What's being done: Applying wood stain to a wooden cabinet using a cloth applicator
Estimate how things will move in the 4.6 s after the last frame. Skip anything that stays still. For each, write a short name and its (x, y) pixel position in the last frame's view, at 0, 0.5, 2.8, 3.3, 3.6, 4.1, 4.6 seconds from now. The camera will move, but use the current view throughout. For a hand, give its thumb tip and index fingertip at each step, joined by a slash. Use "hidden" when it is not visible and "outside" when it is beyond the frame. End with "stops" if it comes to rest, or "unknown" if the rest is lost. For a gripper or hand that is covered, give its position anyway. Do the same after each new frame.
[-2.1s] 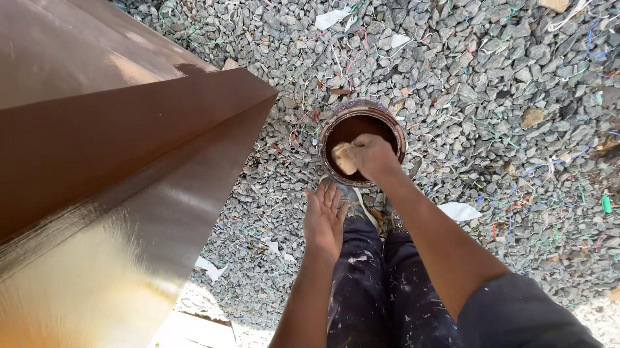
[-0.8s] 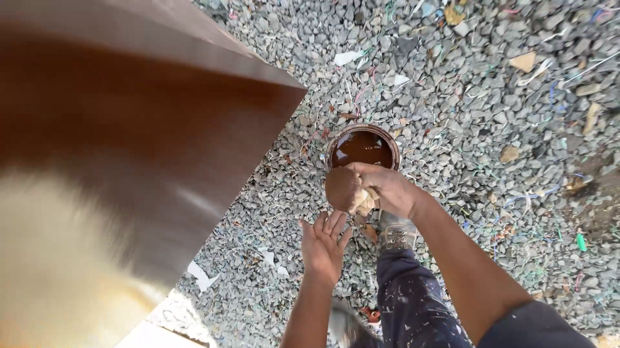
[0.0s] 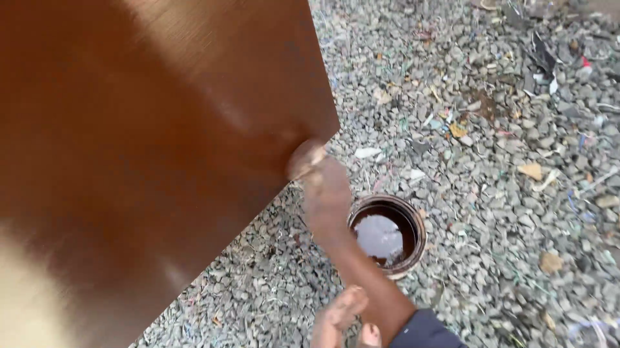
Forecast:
stain-soaked cloth applicator: (307, 160) (308, 167) outside (359, 141) (325, 99) outside (292, 183)
left hand: (363, 311)/(358, 291) (345, 310)/(351, 300) unknown
right hand: (315, 171)/(314, 168) (314, 168)/(316, 166) outside (368, 133)/(367, 136) (335, 93)/(333, 102) outside (299, 179)/(303, 177)

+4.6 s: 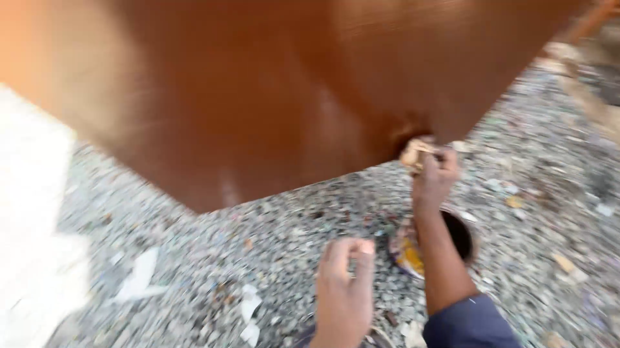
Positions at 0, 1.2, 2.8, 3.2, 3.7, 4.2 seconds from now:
stain-soaked cloth applicator: (417, 153) (286, 248) hidden hidden hidden hidden
open can of brown wood stain: (436, 244) (436, 244) outside hidden hidden hidden
left hand: (366, 246)/(369, 246) (188, 279)/(205, 265) outside unknown
right hand: (426, 152)/(428, 153) (290, 240)/(286, 244) unknown

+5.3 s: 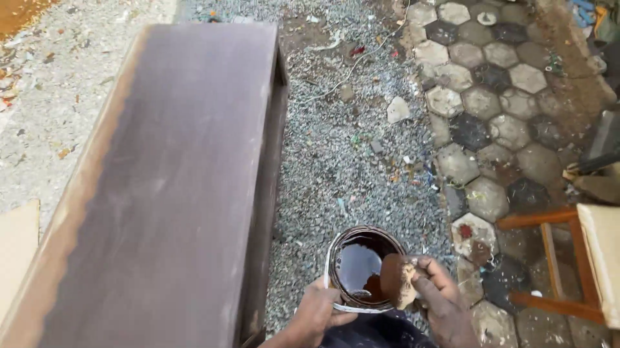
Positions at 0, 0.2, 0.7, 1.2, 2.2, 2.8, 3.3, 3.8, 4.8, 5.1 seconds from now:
stain-soaked cloth applicator: (399, 280) (428, 230) (442, 66) outside outside outside outside outside outside outside
open can of brown wood stain: (366, 269) (385, 208) (389, 78) (353, 4) outside outside outside outside outside outside
left hand: (340, 295)/(349, 278) (366, 230)/(367, 219) (387, 104)/(376, 97) (352, 21)/(344, 22) outside outside outside outside outside outside
right hand: (415, 274)/(403, 265) (441, 218)/(436, 215) (455, 59)/(445, 65) outside outside outside outside outside outside outside

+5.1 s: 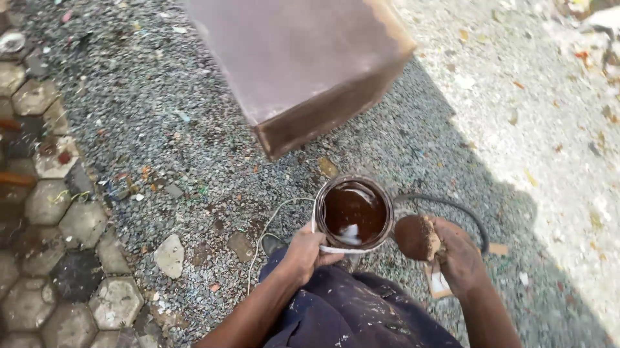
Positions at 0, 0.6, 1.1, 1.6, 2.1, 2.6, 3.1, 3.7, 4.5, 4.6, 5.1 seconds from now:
stain-soaked cloth applicator: (417, 238) (239, 162) (105, 20) outside outside outside outside outside outside outside outside
open can of brown wood stain: (354, 213) (203, 179) (107, 69) outside outside outside outside stops
left hand: (328, 242)/(332, 227) (180, 211)/(175, 195) (87, 85)/(88, 90) outside outside outside outside outside outside outside outside
right hand: (440, 243)/(418, 232) (247, 148)/(240, 160) (108, 24)/(104, 24) outside outside outside outside outside outside outside outside

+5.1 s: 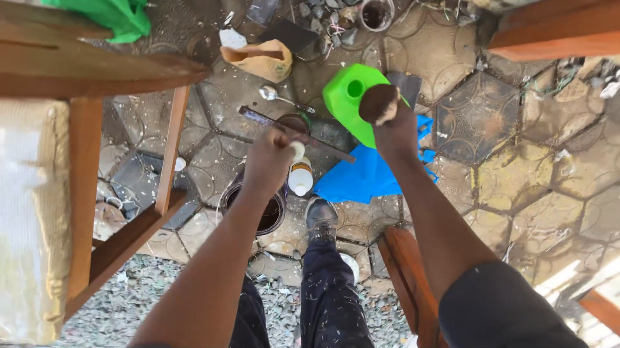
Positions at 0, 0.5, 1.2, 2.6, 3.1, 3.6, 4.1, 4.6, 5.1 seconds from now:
stain-soaked cloth applicator: (380, 104) (404, 223) (284, 229) (292, 220) (308, 248) (405, 255) (411, 96) (392, 87) (291, 202)
green plastic jug: (355, 102) (379, 210) (298, 251) (321, 253) (313, 260) (367, 246) (377, 116) (366, 110) (370, 105)
small white jug cap: (296, 150) (252, 254) (231, 293) (247, 277) (254, 268) (334, 246) (364, 103) (352, 92) (363, 88)
left hand: (293, 151)/(290, 148) (246, 255)/(251, 249) (224, 292)/(230, 285) (241, 274)/(248, 269) (252, 267)/(254, 259) (330, 236)/(333, 223) (362, 92)/(367, 84) (353, 82)/(357, 78) (236, 215)/(235, 203)
right hand: (383, 115)/(380, 105) (408, 254)/(412, 237) (290, 245)/(294, 241) (297, 232)/(303, 227) (315, 273)/(317, 263) (350, 252)/(378, 256) (371, 108)/(397, 94) (365, 90)/(377, 87) (265, 211)/(290, 200)

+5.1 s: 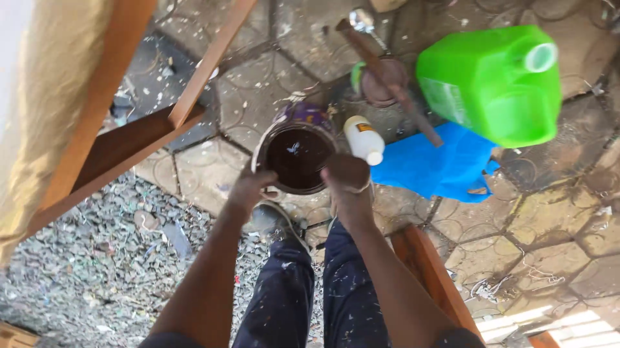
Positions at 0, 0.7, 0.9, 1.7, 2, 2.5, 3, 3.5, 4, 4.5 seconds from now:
stain-soaked cloth applicator: (347, 173) (365, 196) (331, 182) (291, 189) (286, 244) (248, 209) (234, 216) (237, 214) (237, 213) (232, 211)
open can of brown wood stain: (295, 153) (244, 251) (266, 196) (279, 155) stops
flat dark stirring stick: (389, 83) (389, 83) (389, 83) (389, 83) (380, 66) (313, 210) (271, 199) (263, 194) (273, 181) (278, 180)
left hand: (268, 165)/(266, 150) (219, 310)/(215, 265) (255, 242)/(241, 211) (312, 204)/(312, 190) (303, 250)/(315, 244) (273, 224)/(270, 202) (236, 214)/(246, 194) (242, 214)/(249, 199) (239, 212)/(246, 200) (232, 210)/(240, 198)
right hand: (316, 174)/(341, 168) (324, 208)/(353, 178) (304, 194)/(317, 179) (370, 167)/(365, 156) (408, 117)/(414, 99) (324, 269)/(334, 239) (268, 203)/(259, 187) (261, 194)/(255, 178) (269, 185)/(269, 168) (274, 183)/(274, 167)

